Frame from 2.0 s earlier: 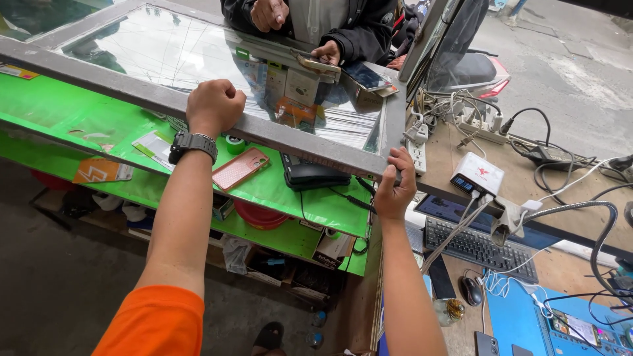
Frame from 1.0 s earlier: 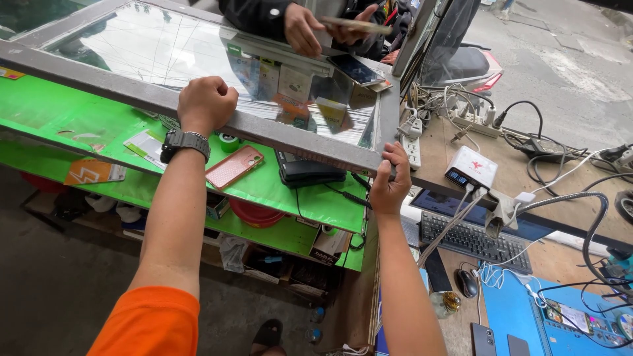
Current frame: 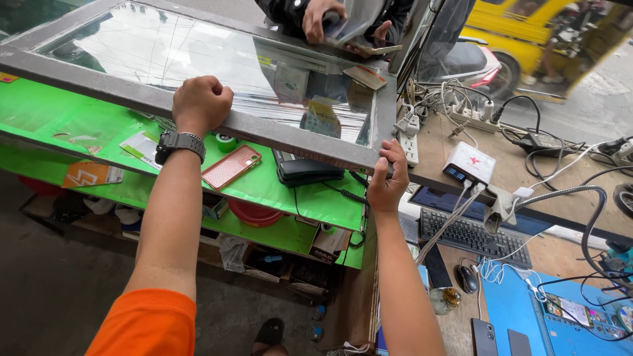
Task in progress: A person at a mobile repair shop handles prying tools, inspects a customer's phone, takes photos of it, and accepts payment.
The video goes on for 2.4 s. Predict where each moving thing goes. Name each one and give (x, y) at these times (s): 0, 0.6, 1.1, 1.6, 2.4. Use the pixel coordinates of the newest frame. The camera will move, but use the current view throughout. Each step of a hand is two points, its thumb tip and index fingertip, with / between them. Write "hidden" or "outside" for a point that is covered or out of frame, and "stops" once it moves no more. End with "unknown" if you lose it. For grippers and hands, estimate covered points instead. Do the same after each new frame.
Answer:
left hand: (223, 90)/(224, 101) (223, 91)/(224, 101) (224, 91)/(224, 101) (225, 91)/(224, 101) (319, 160)/(315, 165)
right hand: (384, 157)/(379, 153) (385, 157)/(379, 153) (384, 157)/(379, 153) (384, 158)/(379, 152) (372, 324)/(368, 338)

